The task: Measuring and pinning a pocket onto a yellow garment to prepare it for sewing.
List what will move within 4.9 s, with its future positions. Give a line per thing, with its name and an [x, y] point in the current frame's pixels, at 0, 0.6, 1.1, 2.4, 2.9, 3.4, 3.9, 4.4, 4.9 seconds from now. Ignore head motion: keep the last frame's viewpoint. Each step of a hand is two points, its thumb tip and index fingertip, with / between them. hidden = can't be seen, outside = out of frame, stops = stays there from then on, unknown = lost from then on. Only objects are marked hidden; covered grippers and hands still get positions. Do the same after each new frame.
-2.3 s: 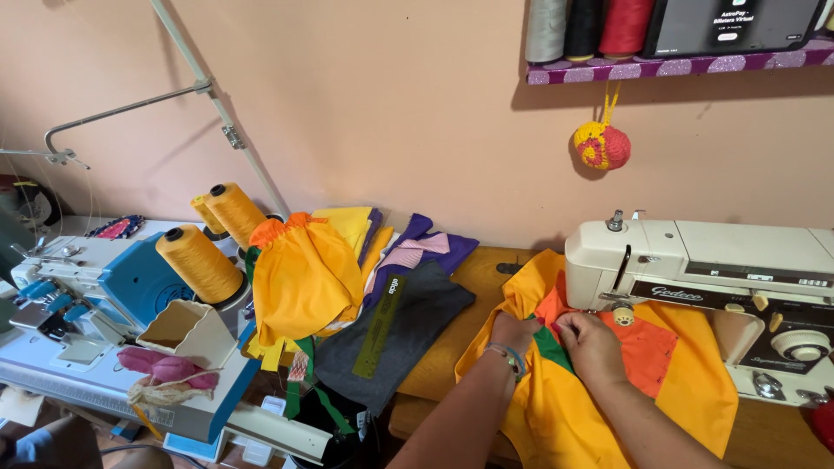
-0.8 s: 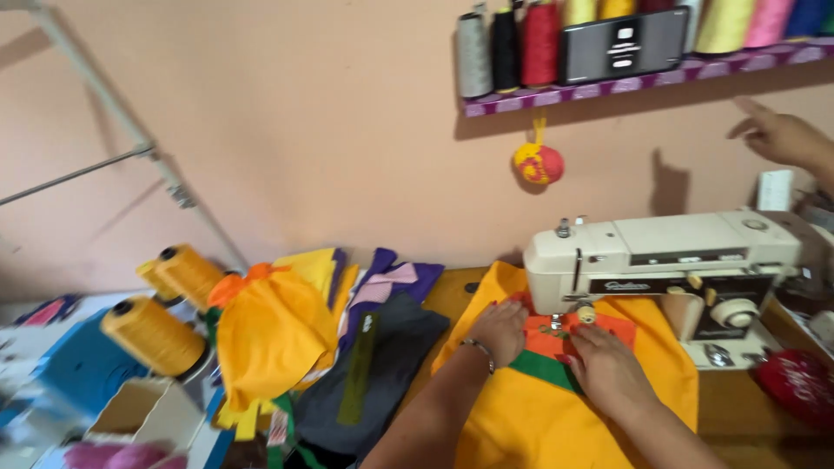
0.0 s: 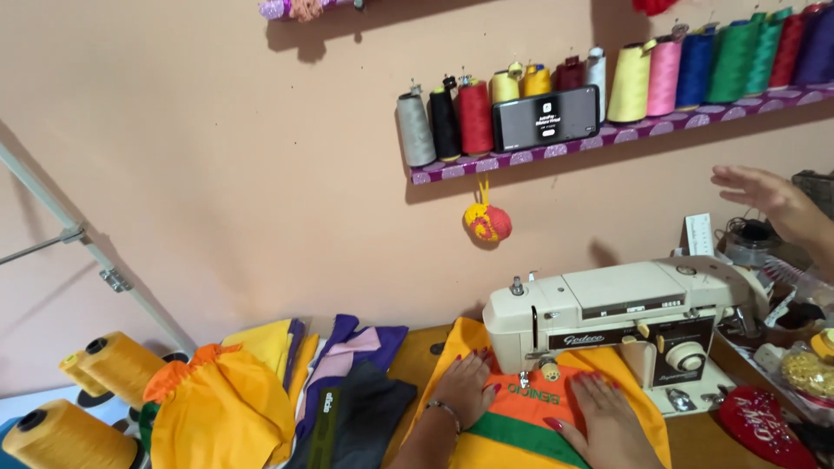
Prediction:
yellow garment with orange and green pocket: [534, 430] [534, 430] [534, 430] [527, 437] [526, 442] [525, 439] [519, 454] [515, 458] [506, 468]
right hand: [551, 423]/[569, 391] [576, 186]/[600, 129] [576, 186]/[591, 129] [545, 348]/[537, 346] [556, 363]/[548, 367] outside/[543, 428] outside outside/[517, 466] outside

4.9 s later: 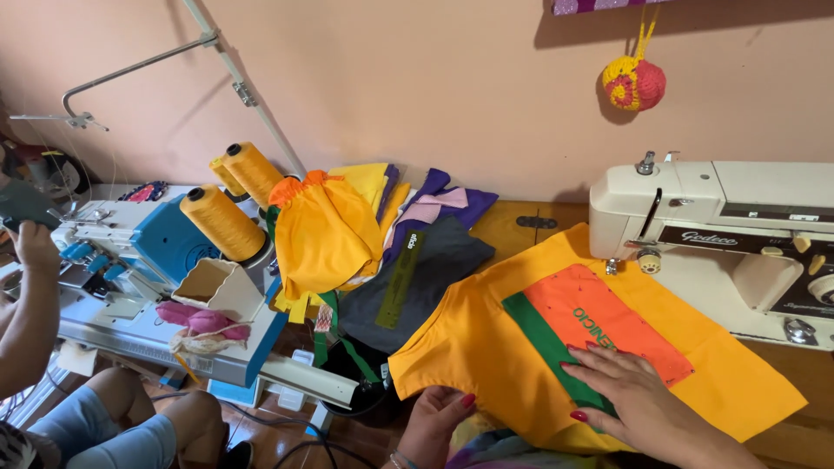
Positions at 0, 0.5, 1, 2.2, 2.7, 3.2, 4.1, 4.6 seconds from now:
yellow garment with orange and green pocket: [567, 345] [562, 357] [540, 364] [529, 355] [530, 359] [532, 363] [539, 369] [540, 366]
left hand: [471, 395]/[466, 391] [482, 384]/[485, 385] [488, 412]/[503, 373] [499, 379]/[493, 355] unknown
right hand: [574, 416]/[564, 369] [566, 371]/[544, 351] [541, 388]/[517, 367] [541, 402]/[518, 360] [703, 345]/[696, 331] outside outside [542, 373]/[539, 374]

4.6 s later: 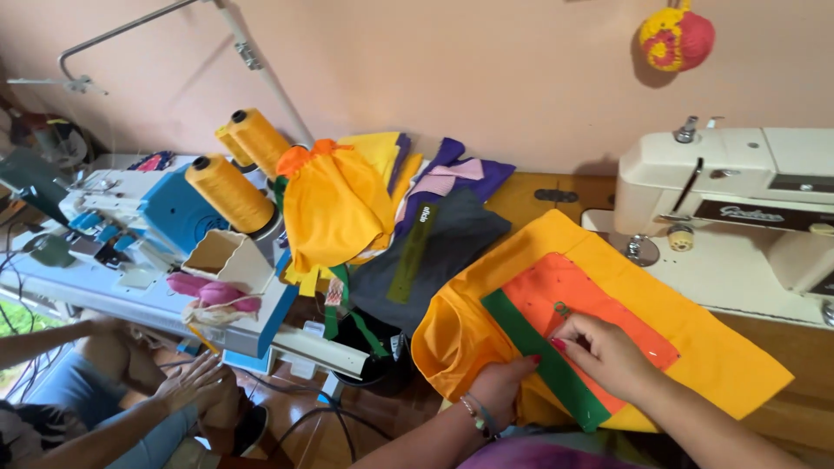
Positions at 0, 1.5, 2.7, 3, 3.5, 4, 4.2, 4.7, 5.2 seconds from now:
left hand: [540, 356]/[544, 344] [537, 347]/[532, 345] [537, 341]/[532, 331] [542, 339]/[536, 333] [541, 339]/[537, 330] [540, 337]/[529, 328] [543, 338]/[534, 328] [536, 354]/[533, 340] [521, 367]/[519, 346]
right hand: [564, 342]/[560, 344] [562, 344]/[566, 350] [569, 337]/[572, 341] [569, 336]/[568, 339] [567, 337]/[566, 339] [569, 335]/[566, 336] [570, 336]/[566, 337] [572, 334]/[562, 331] [647, 303]/[631, 285]

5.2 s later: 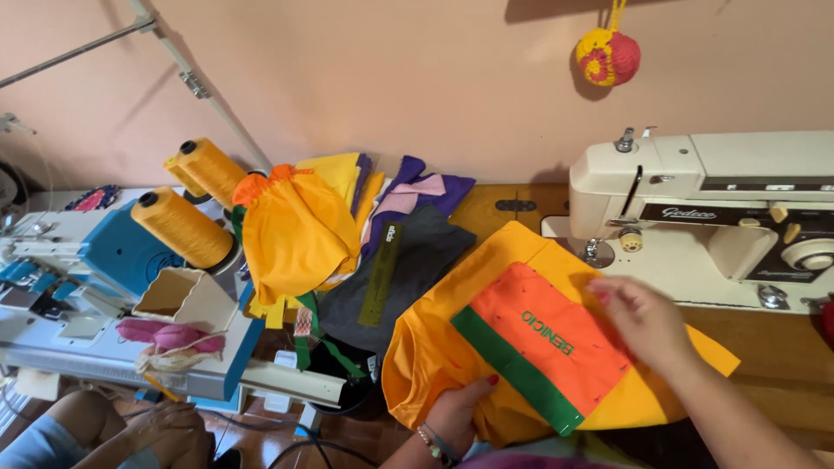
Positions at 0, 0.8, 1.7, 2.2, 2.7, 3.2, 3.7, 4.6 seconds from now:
yellow garment with orange and green pocket: [528, 349] [548, 357] [549, 391] [718, 421] [578, 360] [597, 361] stops
left hand: [493, 379]/[490, 357] [421, 363]/[433, 356] [459, 273]/[450, 283] [526, 444]/[529, 414] [429, 440]/[436, 454] [454, 316]/[446, 304] [473, 312]/[460, 318] [502, 295]/[498, 311]
right hand: [603, 303]/[588, 287] [709, 370]/[736, 352] [731, 397]/[728, 388] [753, 103]/[749, 92] [529, 291]/[515, 259] [576, 366]/[599, 304] [599, 362]/[611, 305] [545, 365]/[544, 312]

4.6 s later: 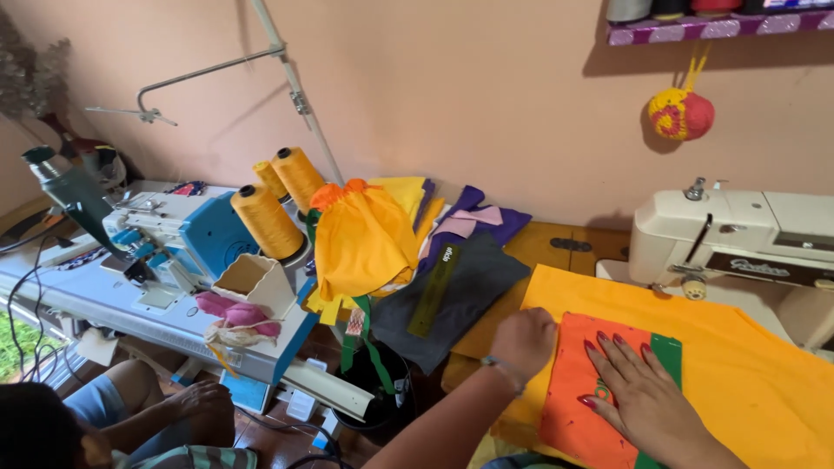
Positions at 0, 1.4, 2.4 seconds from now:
yellow garment with orange and green pocket: [658, 391] [658, 391] [661, 412]
left hand: [550, 324]/[544, 340] [521, 334]/[503, 346] [564, 376]/[523, 360]
right hand: [586, 402]/[591, 348] [584, 397]/[588, 344] [605, 411]/[582, 392]

